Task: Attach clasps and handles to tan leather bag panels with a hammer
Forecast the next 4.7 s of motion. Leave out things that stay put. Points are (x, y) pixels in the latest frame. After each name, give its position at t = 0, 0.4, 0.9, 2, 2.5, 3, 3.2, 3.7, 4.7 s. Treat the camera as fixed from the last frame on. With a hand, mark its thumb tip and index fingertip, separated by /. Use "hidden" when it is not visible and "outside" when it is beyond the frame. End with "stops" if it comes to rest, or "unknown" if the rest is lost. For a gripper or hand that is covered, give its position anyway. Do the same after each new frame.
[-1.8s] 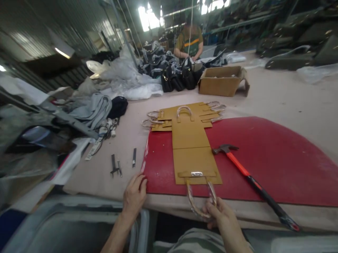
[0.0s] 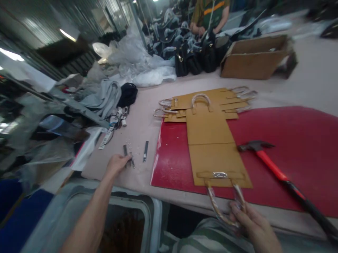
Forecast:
tan leather bag panel with handles and clasp: (212, 144) (211, 146) (213, 147) (214, 149) (214, 145) (211, 146) (211, 145) (204, 151) (203, 150)
two-pronged metal punch: (127, 155) (129, 157) hidden (187, 161) (184, 162) (184, 165) (185, 166) (187, 167) (187, 170)
right hand: (231, 204)/(232, 217) (231, 205)/(232, 215) (245, 207)/(232, 208) (209, 187)/(206, 190) (210, 194)/(207, 192) (210, 193)/(206, 191) (209, 193)/(205, 191) (208, 192)/(203, 191) (203, 190)/(200, 188)

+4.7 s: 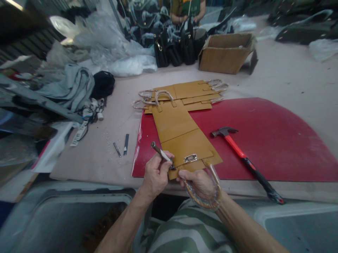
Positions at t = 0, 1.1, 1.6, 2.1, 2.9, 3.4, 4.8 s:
claw hammer with red and black handle: (244, 157) (247, 160) (247, 167) (248, 182) (248, 158) (248, 161) (248, 161)
two-pronged metal punch: (163, 155) (173, 160) (175, 157) (174, 158) (173, 159) (168, 160) (181, 144)
left hand: (168, 161)/(171, 157) (174, 164)/(178, 161) (175, 163)/(178, 162) (175, 163)/(179, 160) (175, 163)/(179, 160) (173, 163)/(175, 160) (190, 148)/(191, 146)
right hand: (179, 172)/(177, 170) (238, 172)/(237, 168) (238, 161)/(243, 166) (243, 185)/(246, 193) (243, 155)/(241, 155) (213, 160)/(211, 157) (199, 160)/(197, 163)

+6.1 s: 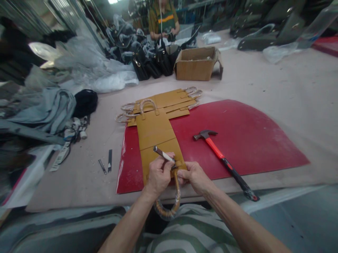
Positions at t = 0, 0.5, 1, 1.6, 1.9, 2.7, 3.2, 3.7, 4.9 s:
claw hammer with red and black handle: (222, 159) (222, 159) (225, 162) (235, 187) (233, 188) (216, 152) stops
two-pronged metal punch: (165, 156) (177, 162) (179, 162) (178, 164) (178, 164) (168, 156) (85, 168) (89, 172) (89, 172)
left hand: (171, 161)/(174, 156) (178, 166)/(181, 164) (179, 167)/(182, 167) (179, 167)/(181, 167) (179, 167)/(181, 168) (170, 158)/(173, 157) (93, 169)/(93, 177) (122, 170)/(124, 168) (146, 182)/(154, 184)
right hand: (178, 174)/(177, 174) (190, 177)/(190, 182) (223, 166)/(223, 162) (232, 188)/(240, 196) (234, 188)/(239, 195) (183, 173)/(178, 161) (183, 172)/(178, 161) (182, 171)/(178, 161) (175, 171)/(173, 172)

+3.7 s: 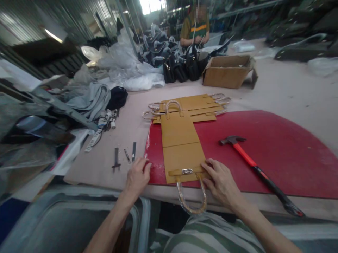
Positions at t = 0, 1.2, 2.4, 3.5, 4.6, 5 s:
flat dark metal chisel: (134, 151) (134, 151) (134, 151) (140, 149) (166, 164) (171, 168)
left hand: (148, 163)/(149, 162) (170, 179)/(177, 182) (164, 173)/(170, 169) (142, 150)/(139, 150) (171, 165)/(168, 161) (175, 170)/(174, 166)
right hand: (206, 176)/(202, 165) (198, 175)/(196, 175) unknown

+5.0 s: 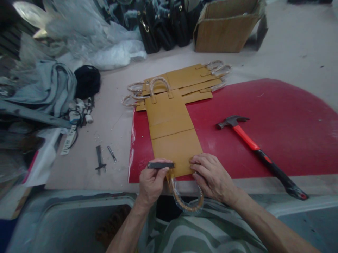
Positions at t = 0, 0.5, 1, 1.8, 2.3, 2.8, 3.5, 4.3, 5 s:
claw hammer with red and black handle: (257, 150) (257, 150) (257, 150) (260, 153) (291, 203) hidden (214, 162) (210, 155) (209, 153)
flat dark metal chisel: (161, 165) (167, 165) (169, 165) (173, 165) (175, 162) (176, 161) (173, 168) (169, 164) (169, 164)
left hand: (166, 167)/(165, 162) (172, 167)/(173, 163) (173, 166)/(174, 163) (176, 167)/(179, 164) (177, 166)/(179, 165) (177, 166)/(180, 166) (177, 170)/(179, 166) (173, 166)/(176, 163) (174, 165)/(176, 163)
right hand: (196, 174)/(191, 170) (195, 174)/(190, 170) (196, 174)/(191, 170) (249, 150)/(251, 145) (248, 162)/(252, 176) (247, 206)/(242, 210) (201, 154)/(206, 154) stops

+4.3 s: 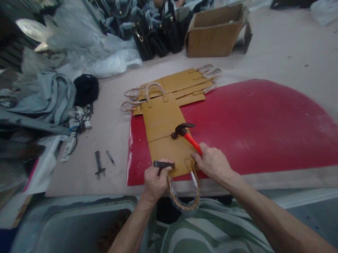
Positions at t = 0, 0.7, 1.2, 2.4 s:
claw hammer with red and black handle: (202, 153) (202, 153) (202, 153) (212, 153)
flat dark metal chisel: (164, 164) (165, 165) (169, 166) (174, 163)
left hand: (169, 166)/(171, 163) (170, 165)/(172, 163) (173, 166)/(176, 163) (176, 166)/(179, 162)
right hand: (195, 153)/(200, 153) (195, 153)/(200, 153) (195, 153)/(200, 153) (202, 148)/(210, 158)

